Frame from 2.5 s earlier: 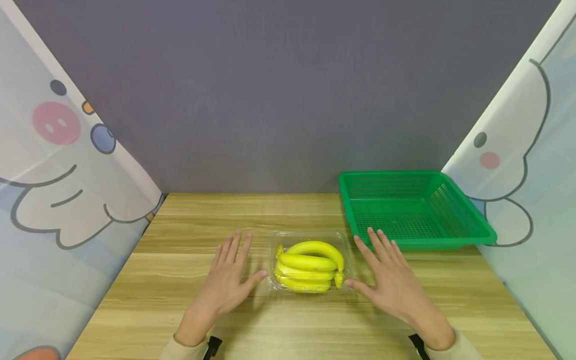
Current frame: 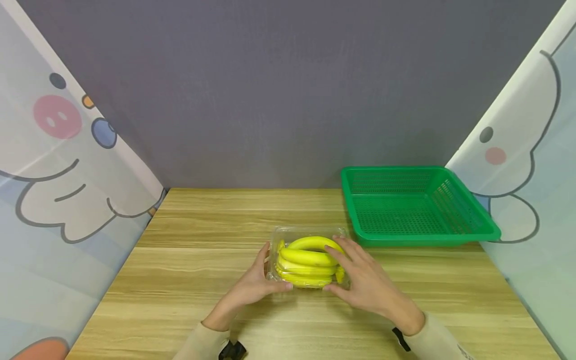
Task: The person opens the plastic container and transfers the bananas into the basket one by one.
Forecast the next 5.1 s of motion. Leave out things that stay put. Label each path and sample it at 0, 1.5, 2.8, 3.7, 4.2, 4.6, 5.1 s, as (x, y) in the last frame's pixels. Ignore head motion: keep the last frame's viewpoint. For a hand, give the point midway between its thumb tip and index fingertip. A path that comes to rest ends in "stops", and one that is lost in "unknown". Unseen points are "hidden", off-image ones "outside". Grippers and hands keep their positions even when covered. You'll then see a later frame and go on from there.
right hand: (325, 274) (327, 277) (329, 271) (327, 262) (329, 258) (331, 254) (333, 245)

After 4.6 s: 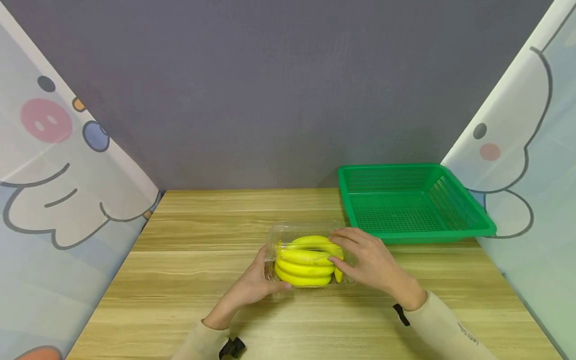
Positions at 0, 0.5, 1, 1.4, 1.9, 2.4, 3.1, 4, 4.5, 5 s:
clear plastic clamshell container: (309, 255) (309, 254) (310, 254) (309, 255) (309, 253) (309, 252) (310, 250) (309, 246) stops
right hand: (330, 254) (332, 245) (335, 238) (337, 235) (339, 229) (339, 223) (343, 212) (347, 205) stops

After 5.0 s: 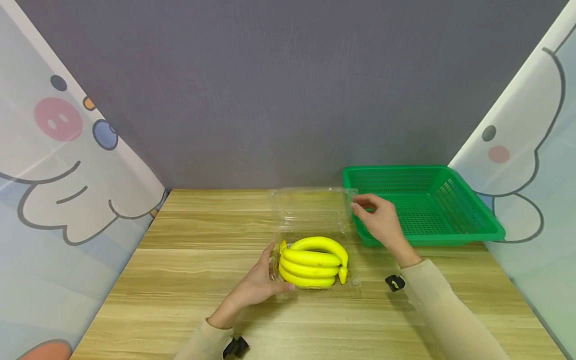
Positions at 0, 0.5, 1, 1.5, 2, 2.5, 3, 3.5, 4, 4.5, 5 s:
right hand: (354, 203) (353, 202) (353, 201) (352, 201) (353, 200) (355, 201) (353, 204) (347, 210) (342, 217) (336, 228) (328, 238)

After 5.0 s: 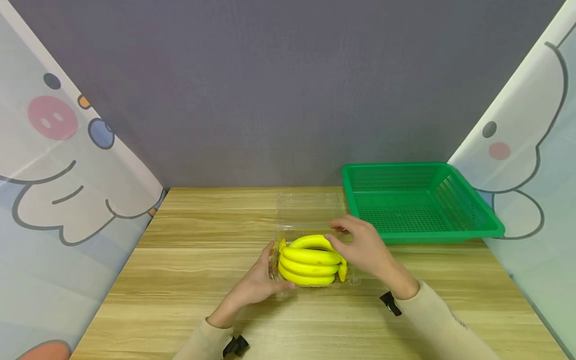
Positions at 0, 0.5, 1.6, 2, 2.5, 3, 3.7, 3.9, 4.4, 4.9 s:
right hand: (328, 237) (321, 245) (315, 262) (310, 263) (306, 265) (304, 269) (305, 268) (305, 265) stops

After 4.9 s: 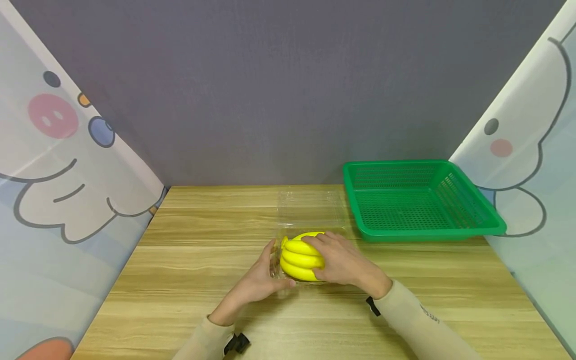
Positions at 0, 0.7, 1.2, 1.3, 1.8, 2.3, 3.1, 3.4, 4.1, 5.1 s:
bunch of three yellow bananas: (310, 260) (311, 253) (313, 249) (314, 248) (315, 245) (315, 239) (328, 228) (336, 222) (350, 216) (363, 205)
right hand: (308, 260) (313, 253) (315, 249) (316, 248) (319, 243) (322, 238) (338, 228) (348, 222) (364, 217) (377, 205)

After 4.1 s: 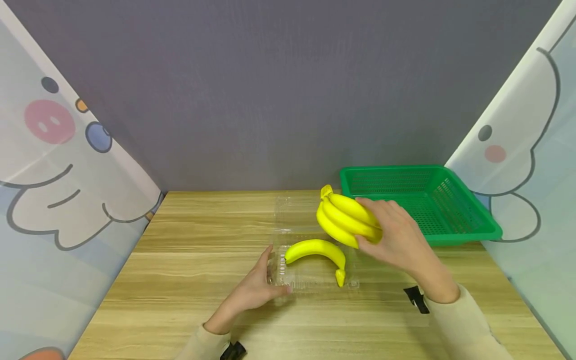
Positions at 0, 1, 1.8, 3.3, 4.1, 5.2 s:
bunch of three yellow bananas: (347, 220) (360, 210) (375, 200) (404, 194) (416, 197) (426, 205)
right hand: (361, 221) (374, 209) (390, 200) (418, 194) (430, 196) (438, 201)

